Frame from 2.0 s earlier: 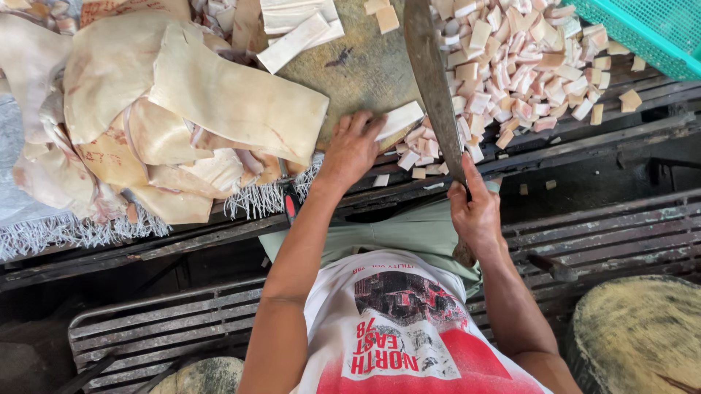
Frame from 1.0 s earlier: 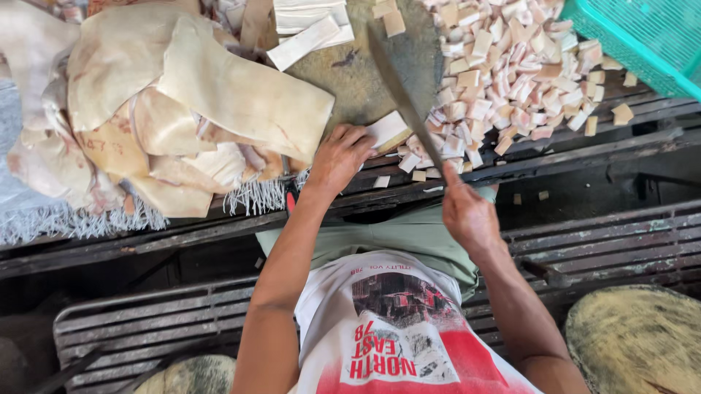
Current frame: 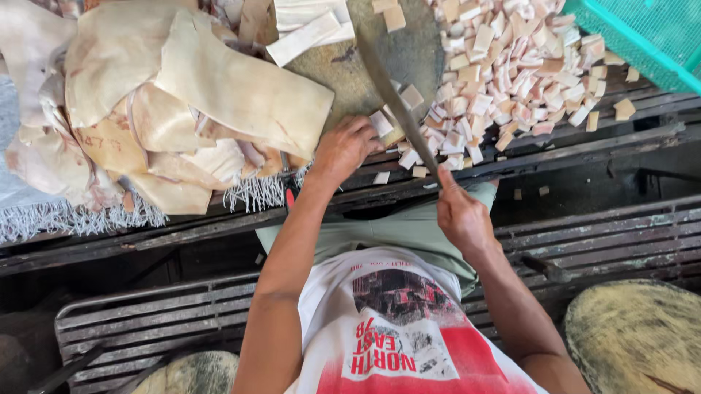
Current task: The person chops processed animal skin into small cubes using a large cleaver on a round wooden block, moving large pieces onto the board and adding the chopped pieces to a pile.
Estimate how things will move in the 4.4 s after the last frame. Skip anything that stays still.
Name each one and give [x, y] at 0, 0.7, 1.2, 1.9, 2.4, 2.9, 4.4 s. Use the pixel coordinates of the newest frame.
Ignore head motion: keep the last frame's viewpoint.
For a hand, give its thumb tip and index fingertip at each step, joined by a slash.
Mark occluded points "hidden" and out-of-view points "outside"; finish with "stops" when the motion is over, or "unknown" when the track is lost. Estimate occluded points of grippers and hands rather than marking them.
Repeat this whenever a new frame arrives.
large cleaver: [399, 107] [465, 54] [443, 80] [475, 82] [472, 91] [461, 92] [510, 80]
white skin strip: [303, 39] [322, 36] [387, 118] [391, 114] [380, 127] [375, 130] hidden
white skin strip: [337, 34] [343, 33] [342, 51] [342, 51] [342, 51] [342, 51] [393, 121]
left hand: [377, 146]/[372, 138] [309, 65]/[296, 31] [368, 141]/[369, 117] [376, 136]/[376, 108] [367, 147]/[363, 130] [370, 147]/[364, 132] [374, 144]/[372, 115]
right hand: [444, 198]/[444, 166] [487, 143]/[494, 112] [463, 176]/[474, 141] [479, 190]/[498, 166] [476, 197]/[495, 176] [465, 203]/[483, 181] [495, 185]/[523, 164]

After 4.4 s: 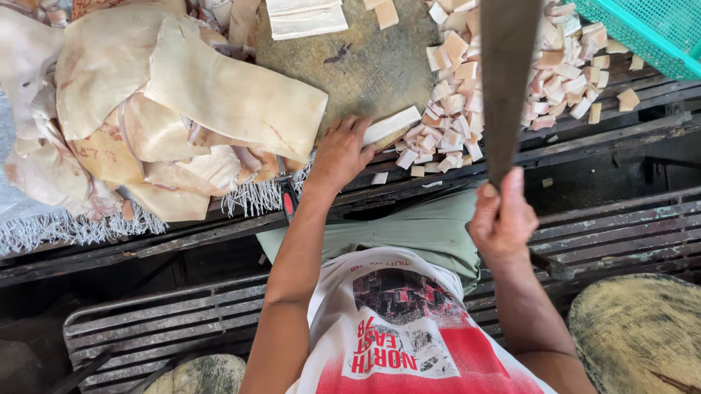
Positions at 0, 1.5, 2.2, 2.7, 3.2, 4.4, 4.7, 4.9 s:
large cleaver: [506, 82] [384, 128] [432, 65] [424, 73] [412, 85] [424, 87] [463, 83] [419, 84]
white skin strip: [305, 7] [305, 7] outside [313, 22] [338, 54] [357, 73] [363, 47] [348, 96]
white skin strip: [308, 26] [308, 26] [326, 22] [356, 68] [376, 109] [376, 88] [420, 47] [387, 67]
left hand: [371, 148]/[368, 119] [289, 64]/[287, 30] [328, 52]/[307, 2] [354, 93]/[340, 59] [351, 93]/[341, 64] [372, 73]/[363, 69] [373, 46]/[364, 42] [358, 93]/[352, 96]
right hand: [493, 188]/[521, 167] [440, 216]/[439, 182] [462, 157]/[469, 127] [449, 169]/[459, 138] [443, 178]/[449, 144] [457, 187]/[462, 156] [477, 180]/[489, 145] [454, 183]/[458, 149]

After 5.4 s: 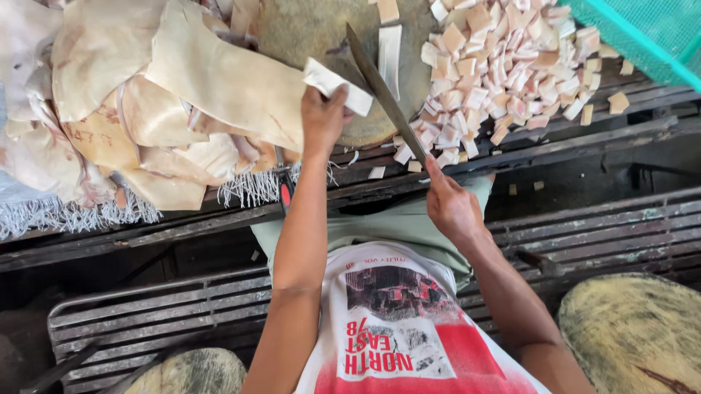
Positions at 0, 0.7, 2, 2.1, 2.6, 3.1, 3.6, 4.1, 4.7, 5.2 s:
large cleaver: [388, 101] [442, 94] [421, 76] [454, 75] [446, 82] [415, 90] [425, 82] [431, 76] [411, 89] [404, 94]
white skin strip: [337, 86] [314, 61] [314, 61] [314, 61] [314, 61] [321, 64] [331, 71] [405, 98] [388, 112] [383, 115]
white skin strip: [389, 60] [396, 71] [384, 106] [384, 111] [379, 118] [385, 109] hidden hidden hidden hidden
left hand: [344, 82]/[335, 79] [376, 97]/[380, 77] [352, 129]/[367, 115] [351, 129]/[367, 116] [355, 133]/[366, 127] [296, 62]/[312, 24] [326, 82]/[320, 62] [396, 114]/[389, 90] [358, 138]/[364, 122] [352, 132]/[365, 123]
right hand: [433, 190]/[429, 154] [455, 188]/[468, 155] [460, 181]/[462, 145] [474, 182]/[489, 155] [467, 196]/[483, 169] [450, 196]/[457, 163] [459, 168]/[462, 136] [452, 165]/[461, 137] [453, 185]/[454, 151] [450, 186]/[448, 155]

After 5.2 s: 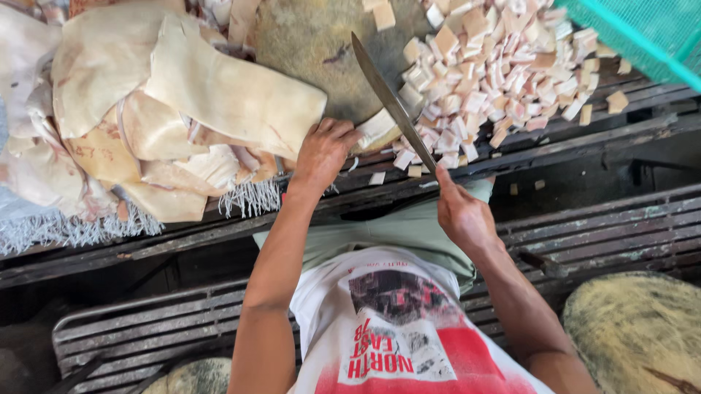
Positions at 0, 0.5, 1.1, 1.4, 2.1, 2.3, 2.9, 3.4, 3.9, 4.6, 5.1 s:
large cleaver: [394, 106] [389, 111] [406, 103] [380, 135] [395, 62] [300, 67] [414, 46] [448, 80] [388, 96] [394, 88] [371, 109]
long cream sheet of skin: [234, 90] [234, 90] [234, 90] [234, 90] [222, 98] [207, 107] [232, 0] [358, 77] [356, 92] [340, 105] [316, 143]
left hand: [345, 144]/[357, 134] [349, 145]/[357, 140] [354, 144]/[357, 138] [347, 145]/[349, 138] [229, 99]/[185, 66] [188, 94]/[128, 62] [295, 2]/outside [310, 126]/[312, 105] [333, 122]/[313, 114] [327, 145]/[312, 130] [322, 152]/[306, 135]
right hand: [444, 194]/[440, 164] [439, 199]/[436, 167] [449, 208]/[455, 176] [447, 211]/[439, 181] [417, 141]/[422, 101] [349, 147]/[346, 109] [423, 138]/[437, 97] [457, 181]/[473, 147] [440, 189]/[439, 153] [445, 192]/[447, 160] [426, 193]/[420, 158]

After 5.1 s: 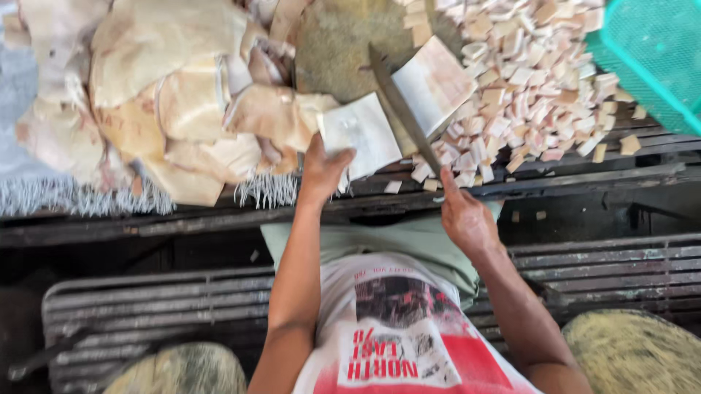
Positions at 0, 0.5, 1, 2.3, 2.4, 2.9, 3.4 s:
large cleaver: [403, 112] [445, 84] [410, 107] [431, 95] [410, 96] [538, 95] [432, 95]
long cream sheet of skin: [360, 136] [396, 102] [384, 120] [382, 122] [380, 123] [380, 126] [387, 129]
left hand: [351, 147]/[337, 129] [386, 124]/[371, 103] [369, 127]/[360, 130] [364, 113]/[359, 89] [356, 116]/[353, 93] [352, 115]/[348, 104] [365, 106]/[362, 99]
right hand: [447, 200]/[445, 165] [467, 175]/[473, 145] [450, 198]/[450, 163] [455, 197]/[464, 168] [444, 197]/[447, 167] [466, 192]/[479, 179] [453, 192]/[461, 161]

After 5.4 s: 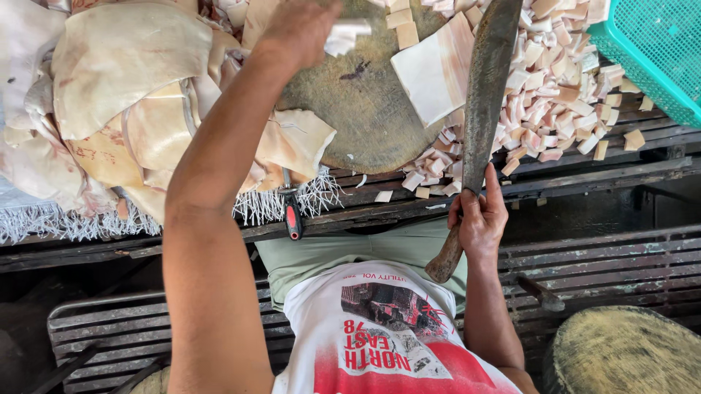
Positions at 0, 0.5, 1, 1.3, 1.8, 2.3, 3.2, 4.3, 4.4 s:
large cleaver: [486, 93] [508, 97] [452, 107] [389, 114] [528, 114] [400, 117] [441, 121] [383, 121] [420, 105]
long cream sheet of skin: [343, 36] [308, 35] stops
square pink-streaked skin piece: [435, 69] [444, 69] [387, 120] [372, 134] [376, 130] [360, 152] [364, 137] [353, 152] [364, 147]
left hand: [321, 56]/[333, 19] [432, 78]/[397, 49] [371, 114]/[358, 92] [355, 129]/[346, 111] [355, 128]/[342, 111] [358, 143]/[363, 120] [333, 166]/[332, 140] [334, 163]/[336, 146] [339, 156]/[355, 125]
right hand: [467, 193]/[490, 163] [479, 193]/[505, 166] [458, 203]/[473, 172] [430, 207]/[431, 177] [461, 211]/[473, 186] [441, 206]/[440, 174] [466, 215]/[477, 196] [440, 209]/[437, 177] [450, 204]/[456, 172]

